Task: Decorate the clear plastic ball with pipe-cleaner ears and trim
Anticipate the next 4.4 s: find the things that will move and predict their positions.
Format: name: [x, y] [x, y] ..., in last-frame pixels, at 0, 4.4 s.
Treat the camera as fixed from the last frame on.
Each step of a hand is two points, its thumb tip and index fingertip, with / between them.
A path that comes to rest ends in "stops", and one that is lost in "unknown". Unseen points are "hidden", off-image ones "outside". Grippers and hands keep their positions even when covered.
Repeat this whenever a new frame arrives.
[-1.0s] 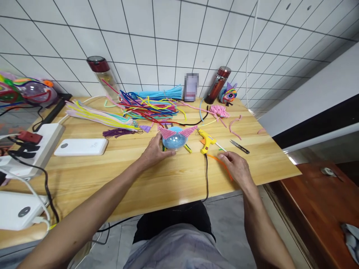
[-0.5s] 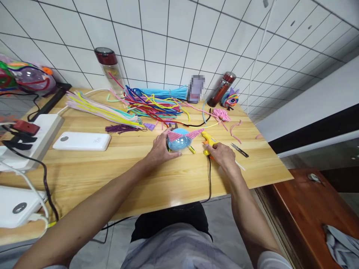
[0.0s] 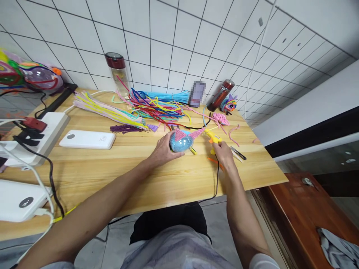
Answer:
clear blue ball with pink ears: [181, 140] [174, 128]
yellow hot glue gun: [214, 138] [208, 128]
long white glue stick: [233, 152] [225, 108]
left hand: [183, 154]/[176, 132] [180, 137]/[168, 121]
right hand: [212, 142]/[214, 147] [207, 135]/[202, 138]

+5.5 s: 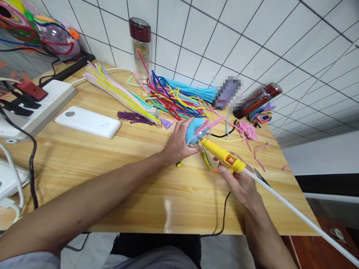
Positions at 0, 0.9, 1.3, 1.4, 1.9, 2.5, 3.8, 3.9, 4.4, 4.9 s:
long white glue stick: [294, 211] [308, 224] [294, 216] [293, 215] [289, 214] [289, 214] [288, 214] [288, 214] [288, 214] [298, 211]

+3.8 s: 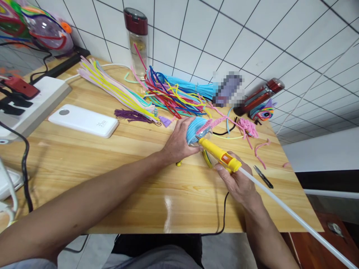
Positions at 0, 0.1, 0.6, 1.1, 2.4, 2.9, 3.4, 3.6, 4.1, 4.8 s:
clear blue ball with pink ears: [198, 132] [198, 132] [198, 132] [198, 132] [198, 131] [198, 131] [198, 130] [200, 131] [197, 139] [199, 142]
yellow hot glue gun: [220, 155] [220, 155] [221, 155] [225, 155] [223, 155] [223, 155] [254, 154] [258, 149] [271, 151] [268, 150]
long white glue stick: [293, 214] [293, 215] [292, 215] [303, 211] [301, 210] [304, 213] [330, 217] [327, 206] [330, 208] [328, 203]
left hand: [202, 147]/[197, 118] [202, 148]/[197, 118] [202, 148]/[197, 118] [201, 147]/[197, 118] [202, 148]/[197, 118] [201, 148]/[197, 118] [202, 146]/[195, 118] [204, 146]/[196, 122] [198, 154]/[193, 130] [202, 161]/[199, 130]
right hand: [217, 164]/[216, 164] [217, 164]/[216, 163] [217, 164]/[217, 165] [220, 166]/[217, 165] [219, 166]/[217, 165] [219, 165]/[217, 166] [240, 163]/[232, 156] [249, 158]/[239, 150] [262, 159]/[248, 152] [265, 162]/[244, 151]

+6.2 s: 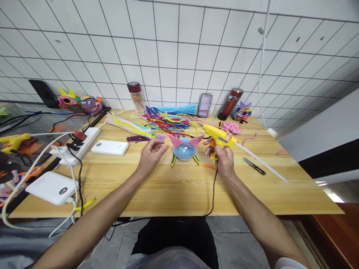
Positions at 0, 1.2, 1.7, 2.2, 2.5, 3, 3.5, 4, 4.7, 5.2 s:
yellow hot glue gun: [219, 138] [198, 150] [198, 151] [201, 152] [201, 153] [201, 153] [201, 156] [203, 158] [205, 161] [206, 161]
long white glue stick: [261, 161] [249, 178] [248, 175] [251, 184] [255, 186] [258, 193] [261, 192] [257, 211] [261, 222] [262, 224]
left hand: [170, 147]/[165, 144] [195, 150]/[198, 150] [189, 152]/[200, 153] [198, 158]/[202, 156] [199, 159]/[203, 157] [196, 158]/[204, 158] [189, 153]/[207, 160] [193, 153]/[211, 169] [196, 155]/[212, 173] [196, 155]/[212, 171]
right hand: [216, 144]/[208, 143] [226, 161]/[229, 156] [225, 162]/[228, 160] [223, 164]/[226, 162] [225, 164]/[227, 163] [219, 162]/[221, 161] [221, 164]/[222, 163] [212, 171]/[215, 157] [212, 171]/[212, 163] [221, 175]/[210, 162]

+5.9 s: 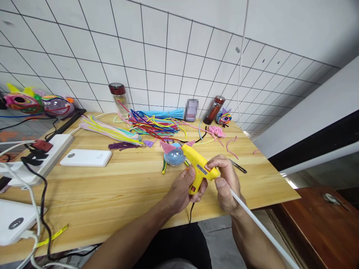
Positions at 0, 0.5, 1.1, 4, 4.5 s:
yellow hot glue gun: [201, 167] [199, 165] [194, 165] hidden hidden
long white glue stick: [257, 221] [254, 218] [255, 200] [242, 186] [244, 185]
left hand: [192, 166]/[203, 178] [191, 162]/[202, 175] [184, 158]/[200, 176] [225, 173]/[223, 177] [225, 171]/[225, 177]
right hand: [218, 179]/[208, 167] [208, 178]/[211, 161] [213, 173]/[215, 172] unknown

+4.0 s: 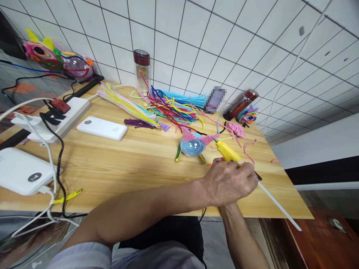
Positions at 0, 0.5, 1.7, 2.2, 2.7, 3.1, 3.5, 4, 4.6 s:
yellow hot glue gun: hidden hidden hidden hidden [227, 154] [230, 162] [224, 169] [214, 171] [213, 172]
long white glue stick: [271, 197] [272, 196] [269, 194] [269, 193] [267, 198] [273, 204] [281, 222] [256, 225] [252, 225]
left hand: [250, 177]/[247, 181] [249, 175]/[248, 181] [235, 172]/[236, 176] [236, 169]/[242, 172] [250, 190]/[249, 189] [192, 154]/[184, 136] [198, 156]/[193, 135] [198, 158]/[195, 134] [197, 158]/[196, 136]

